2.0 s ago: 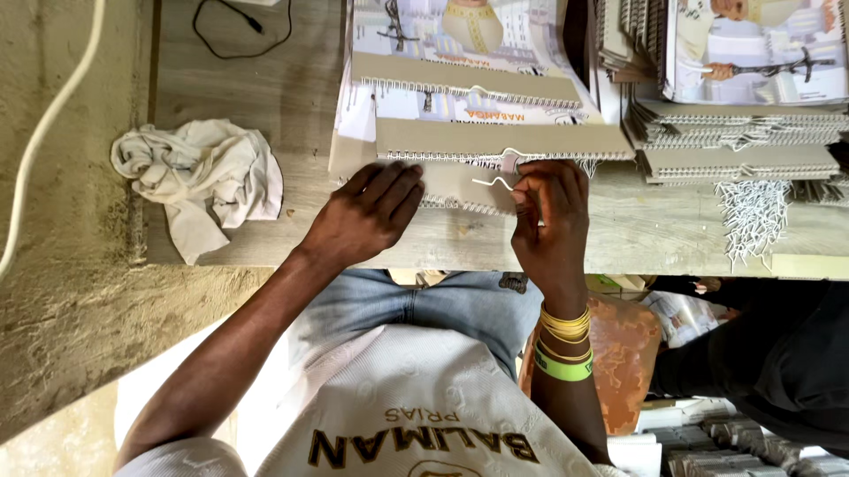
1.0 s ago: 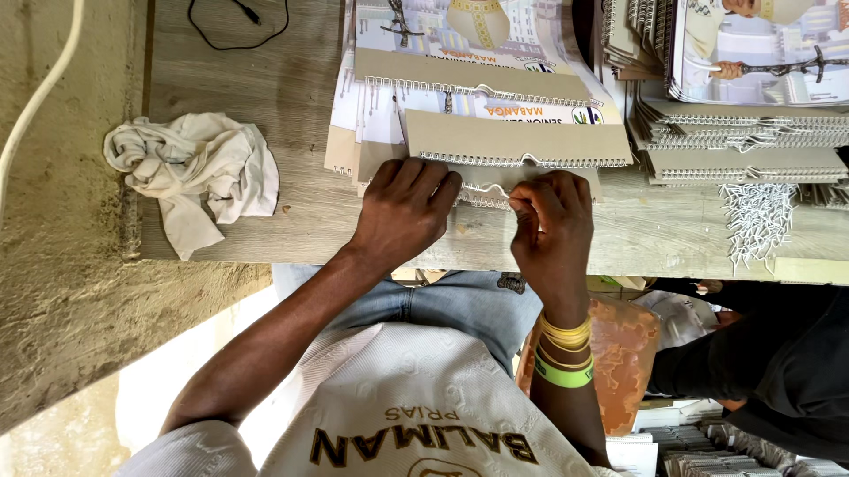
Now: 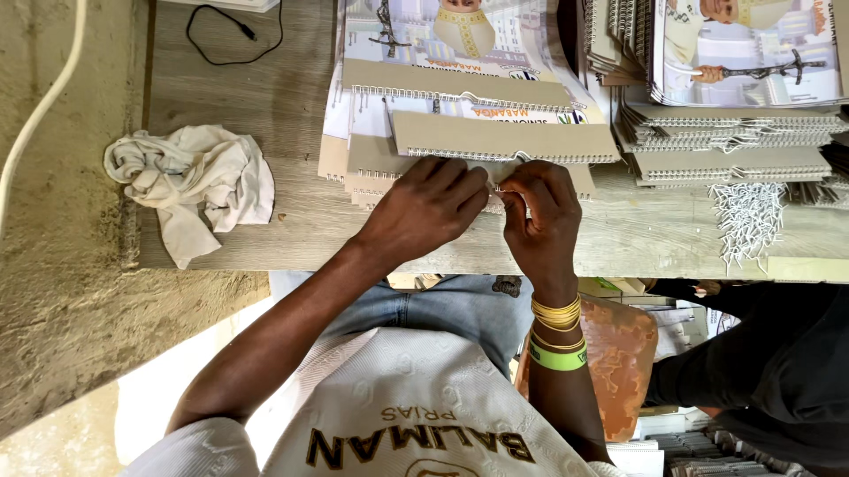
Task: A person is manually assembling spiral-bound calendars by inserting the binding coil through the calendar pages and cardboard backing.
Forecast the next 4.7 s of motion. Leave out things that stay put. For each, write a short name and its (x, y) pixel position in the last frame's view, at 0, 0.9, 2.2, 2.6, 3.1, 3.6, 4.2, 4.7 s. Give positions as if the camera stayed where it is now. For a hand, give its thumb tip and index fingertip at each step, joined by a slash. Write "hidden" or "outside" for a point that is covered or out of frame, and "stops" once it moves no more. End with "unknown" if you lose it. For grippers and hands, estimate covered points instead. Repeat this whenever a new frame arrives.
spiral-bound calendar with cardboard strip: (467, 170) (462, 170) (451, 138) (450, 146) (441, 153) (453, 125) stops
white wire hanger hook: (495, 189) (497, 188) (458, 149) (456, 161) (449, 168) (458, 143) stops
white wire hanger hook: hidden hidden hidden hidden hidden (598, 194) (480, 185) (470, 184)
left hand: (475, 181)/(469, 195) (476, 171)/(480, 182) (403, 185)/(433, 159) (421, 184)/(438, 182) (432, 191)/(434, 190) (446, 166)/(445, 175) stops
right hand: (501, 182)/(501, 187) (496, 179)/(495, 179) (566, 186)/(570, 189) (573, 191)/(578, 190) (585, 190)/(590, 187) (610, 210)/(612, 208) (507, 188)/(506, 189) (485, 187)/(487, 191)

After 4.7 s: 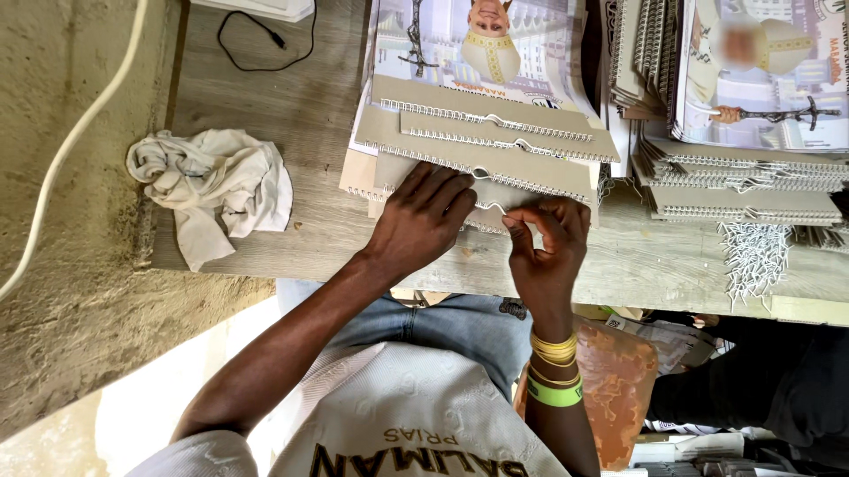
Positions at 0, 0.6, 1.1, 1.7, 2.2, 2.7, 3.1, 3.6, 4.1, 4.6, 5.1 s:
spiral-bound calendar with cardboard strip: (484, 195) (489, 184) (499, 182) (501, 175) (500, 175) (497, 174) (505, 184) (531, 166) (510, 171) (510, 180) (501, 171)
white wire hanger hook: (492, 207) (487, 196) (521, 202) (525, 198) (529, 195) (528, 199) (511, 196) (529, 171) (520, 181) stops
left hand: (468, 190)/(468, 196) (459, 176)/(463, 181) (507, 190)/(503, 199) (514, 181)/(510, 190) (519, 180)/(509, 188) (517, 185)/(513, 186) (482, 180)/(479, 186) (473, 169)/(472, 184) (450, 207)/(452, 190) (423, 194)/(433, 190) (427, 207)/(438, 198)
right hand: (507, 211)/(509, 215) (496, 205)/(513, 193) (525, 194)/(523, 198) (525, 189)/(530, 194) (526, 187)/(534, 192) (520, 188)/(531, 197) (525, 191)/(541, 196) (603, 215)/(615, 208) (607, 252)/(611, 249) (516, 217)/(512, 222) (505, 219)/(500, 225)

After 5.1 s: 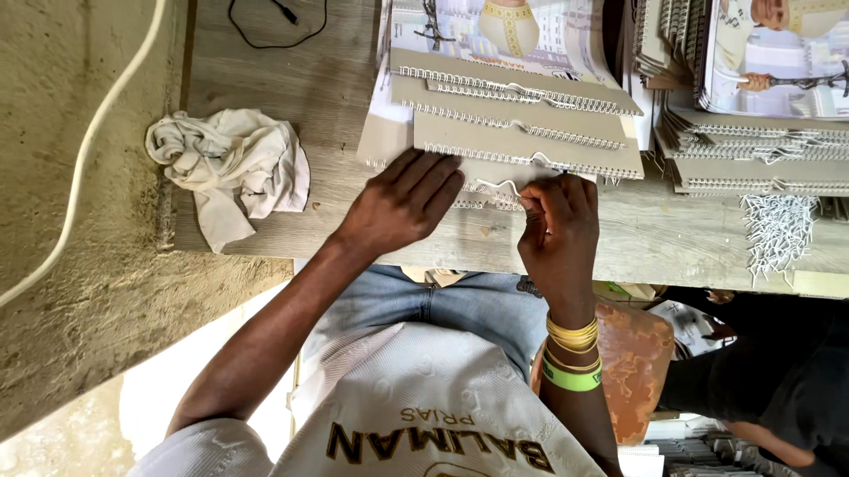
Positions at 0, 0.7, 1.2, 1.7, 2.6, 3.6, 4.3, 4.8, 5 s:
spiral-bound calendar with cardboard strip: (475, 172) (478, 172) (484, 164) (499, 158) (513, 111) (502, 132) (525, 135) (518, 125) (539, 102)
white wire hanger hook: (504, 186) (491, 186) (476, 174) (526, 185) (554, 135) (538, 156) hidden hidden hidden
left hand: (452, 182)/(462, 173) (455, 165)/(459, 167) (453, 155)/(459, 160) (509, 169)/(505, 178) (532, 132)/(525, 133) (538, 150)/(562, 122) (484, 138)/(489, 140) (514, 110)/(522, 124) (516, 110)/(496, 154)
right hand: (529, 193)/(524, 199) (518, 197)/(512, 203) (492, 182)/(489, 189) (526, 175)/(529, 179) (551, 133)/(560, 133) (536, 156)/(551, 159) (571, 171)/(564, 179) (612, 185)/(609, 177) (599, 179)/(600, 177)

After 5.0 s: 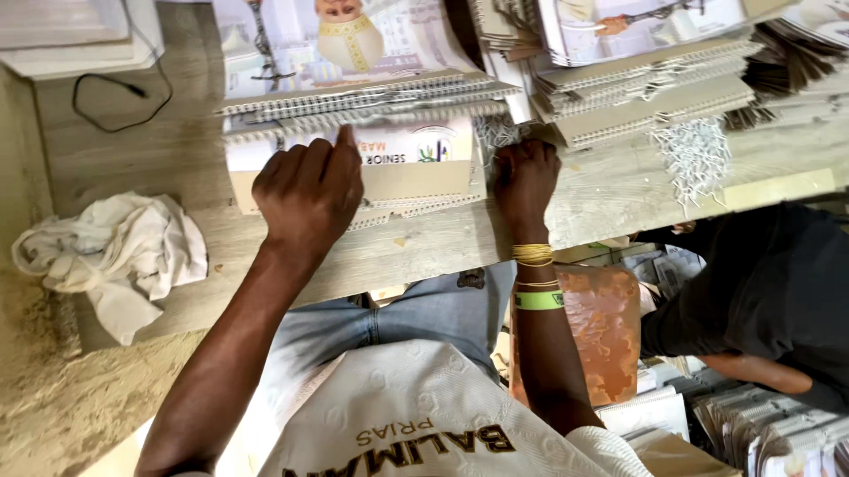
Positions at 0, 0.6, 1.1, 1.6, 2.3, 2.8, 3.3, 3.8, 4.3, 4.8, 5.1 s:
spiral-bound calendar with cardboard strip: (358, 119) (367, 137) (372, 146) (349, 141) stops
spiral-bound calendar with cardboard strip: (369, 183) (369, 183) (368, 185) (345, 182) (322, 190) (330, 177) (324, 179) (317, 182) (336, 133) stops
white wire hanger hook: hidden (373, 147) (375, 155) (346, 149) stops
white wire hanger hook: hidden (392, 198) (397, 182) (362, 188) (298, 207) (345, 198) (343, 192) hidden hidden hidden hidden
left hand: (341, 133)/(342, 178) (335, 190)/(337, 196) (328, 202)/(338, 190) (316, 193)/(328, 193) (281, 186)/(292, 188) (343, 192)/(350, 199) (344, 175)/(353, 178) (376, 185)/(372, 176) (332, 173)/(363, 152) (340, 169)/(361, 152) (332, 186)/(347, 163)
right hand: (501, 159)/(501, 157) (435, 201)/(413, 193) (435, 182)/(414, 176) (404, 180)/(399, 184) (343, 198)/(340, 208) (367, 187)/(377, 186) (366, 176)/(371, 181) (376, 173)/(384, 181) (443, 209)/(444, 214) (500, 165)/(506, 162) (533, 164)/(534, 166)

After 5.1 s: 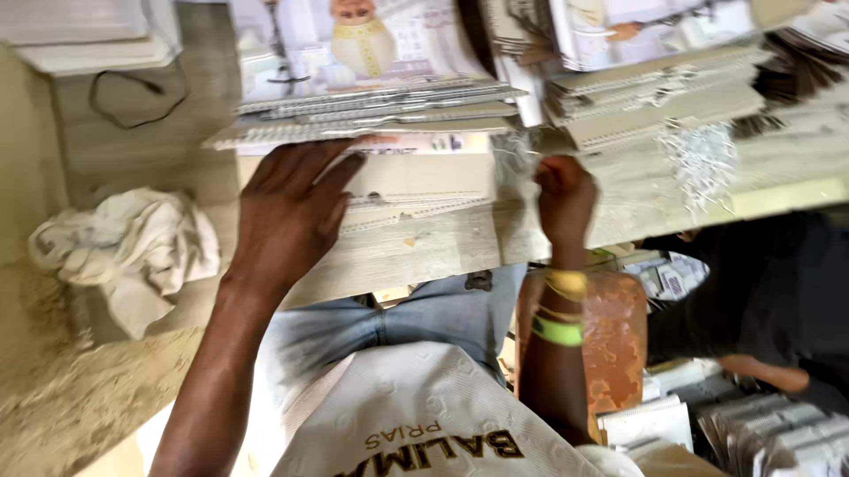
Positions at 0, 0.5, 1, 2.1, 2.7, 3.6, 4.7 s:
spiral-bound calendar with cardboard strip: (358, 133) (310, 161) (275, 156) (275, 156) (275, 156) (275, 156) hidden
spiral-bound calendar with cardboard strip: (378, 178) (349, 183) (348, 180) (340, 175) (333, 166) (346, 159) (333, 140)
white wire hanger hook: hidden (349, 162) (333, 154) (333, 154) (333, 154) hidden hidden
white wire hanger hook: hidden (385, 190) (384, 186) (377, 181) (333, 176) (386, 174) (379, 159)
left hand: (343, 184)/(359, 161) (324, 184)/(334, 187) (320, 175)/(333, 188) (310, 164)/(324, 182) (306, 165)/(315, 178) (351, 172)/(355, 179) (349, 149)/(351, 158)
right hand: (541, 168)/(542, 170) (419, 187)/(415, 193) (412, 180)/(405, 189) (411, 183)/(399, 185) (350, 181)/(346, 183) (388, 168)/(393, 170) (383, 154)/(382, 152)

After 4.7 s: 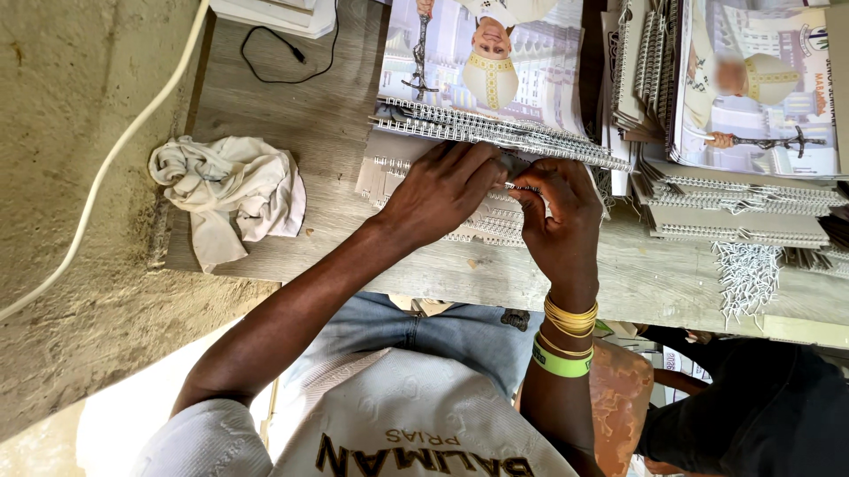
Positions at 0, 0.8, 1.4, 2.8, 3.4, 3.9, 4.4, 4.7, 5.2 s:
spiral-bound calendar with pope picture: (484, 69) (484, 69) (489, 77) (539, 59) (495, 69) (493, 97) stops
spiral-bound calendar with cardboard strip: (491, 159) (511, 168) (507, 154) (552, 87) (507, 156) (499, 209) stops
white wire hanger hook: (509, 186) hidden hidden (577, 89) (519, 169) (505, 221) stops
white wire hanger hook: hidden hidden hidden hidden (628, 242) (652, 269) (600, 284) (510, 274) (505, 268)
left hand: (496, 170)/(489, 177) (443, 181)/(466, 178) (476, 152)/(487, 157) (467, 182)/(511, 92) (469, 173)/(504, 150) (466, 254)/(491, 242) (460, 268)/(485, 231) (438, 265)/(468, 232) (438, 241)/(448, 233)
right hand: (514, 183)/(516, 181) (559, 205)/(547, 206) (622, 220)/(631, 239) (626, 262)/(616, 248) (637, 264)/(636, 259) (659, 284)/(659, 280) (616, 293)/(615, 289) (536, 280)/(531, 277) (528, 271)/(524, 269)

